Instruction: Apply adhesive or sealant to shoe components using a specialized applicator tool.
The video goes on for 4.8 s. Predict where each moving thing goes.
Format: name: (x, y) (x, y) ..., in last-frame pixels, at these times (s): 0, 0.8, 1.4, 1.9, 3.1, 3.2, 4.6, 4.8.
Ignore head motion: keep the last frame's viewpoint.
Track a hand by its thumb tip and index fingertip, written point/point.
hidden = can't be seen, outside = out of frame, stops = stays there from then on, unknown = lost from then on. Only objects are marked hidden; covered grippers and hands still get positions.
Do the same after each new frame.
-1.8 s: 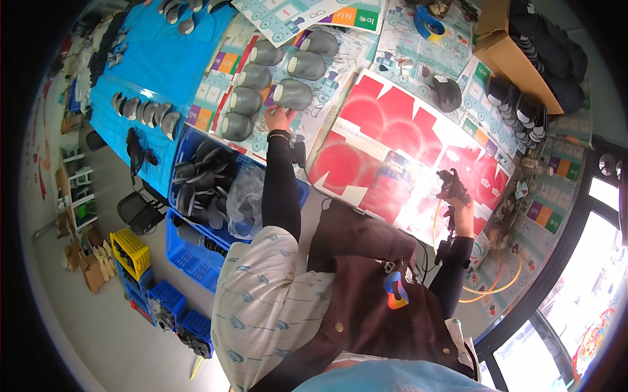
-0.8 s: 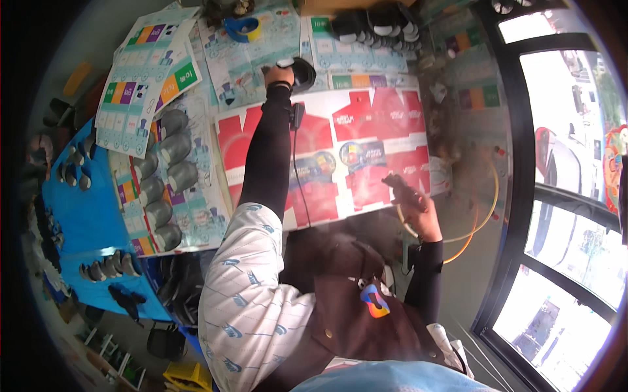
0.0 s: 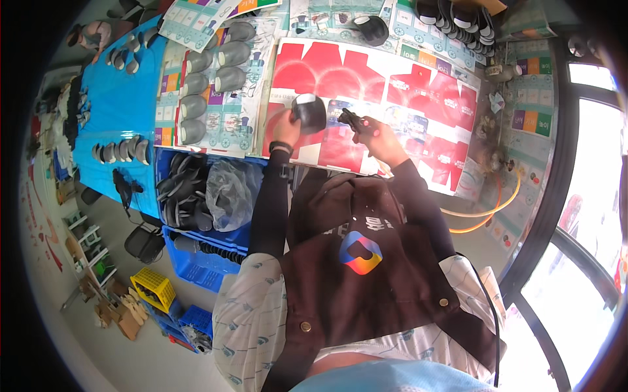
black spray gun with hose: (356, 122) (313, 89) (322, 84) (332, 91) (327, 108) (327, 109) (322, 86) (316, 87)
dark shoe toe cap: (309, 114) (302, 96) (302, 94) (303, 94) (307, 93) (306, 93) (301, 92) (301, 92)
left hand: (294, 122)/(288, 115) (293, 97)/(290, 93) (296, 97)/(294, 92) (297, 97)/(295, 92) (296, 96)/(294, 92) (299, 96)/(296, 92) (252, 112)/(250, 111) (253, 112)/(252, 112)
right hand: (355, 137)/(356, 128) (316, 93)/(321, 94) (324, 90)/(328, 92) (333, 96)/(337, 97) (329, 111)/(330, 112) (330, 112)/(332, 114) (323, 95)/(324, 94) (320, 96)/(319, 90)

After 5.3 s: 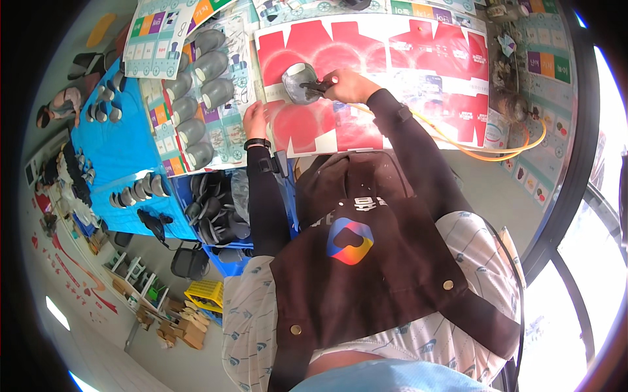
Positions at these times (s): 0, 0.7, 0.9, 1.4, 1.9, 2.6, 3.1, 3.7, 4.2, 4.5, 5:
black spray gun with hose: (318, 86) (324, 88) (320, 95) (374, 77) (384, 88) (393, 92) (426, 104) (457, 134) (433, 121) (429, 109) (428, 108)
dark shoe toe cap: (300, 83) (299, 84) (302, 82) (293, 84) (224, 120) stops
dark shoe toe cap: (356, 3) (356, 3) (356, 3) (356, 3) (356, 3) (356, 3) (356, 3) (339, 73) (393, 103) stops
left hand: (259, 103)/(260, 101) (276, 87)/(278, 89) (282, 86)/(283, 88) (286, 87)/(282, 91) (229, 130)/(224, 133) (226, 126)/(229, 123) (304, 14)/(299, 29) (325, 72)/(316, 69) (383, 101)/(370, 91) (377, 100)/(368, 94) (382, 100)/(376, 95)
right hand: (328, 93)/(323, 86) (325, 93)/(321, 89) (332, 97)/(328, 94) (373, 91)/(370, 78) (388, 100)/(382, 90) (397, 104)/(391, 95) (424, 119)/(421, 103) (456, 147)/(456, 130) (439, 134)/(436, 125) (432, 121)/(428, 113) (432, 111)/(430, 110)

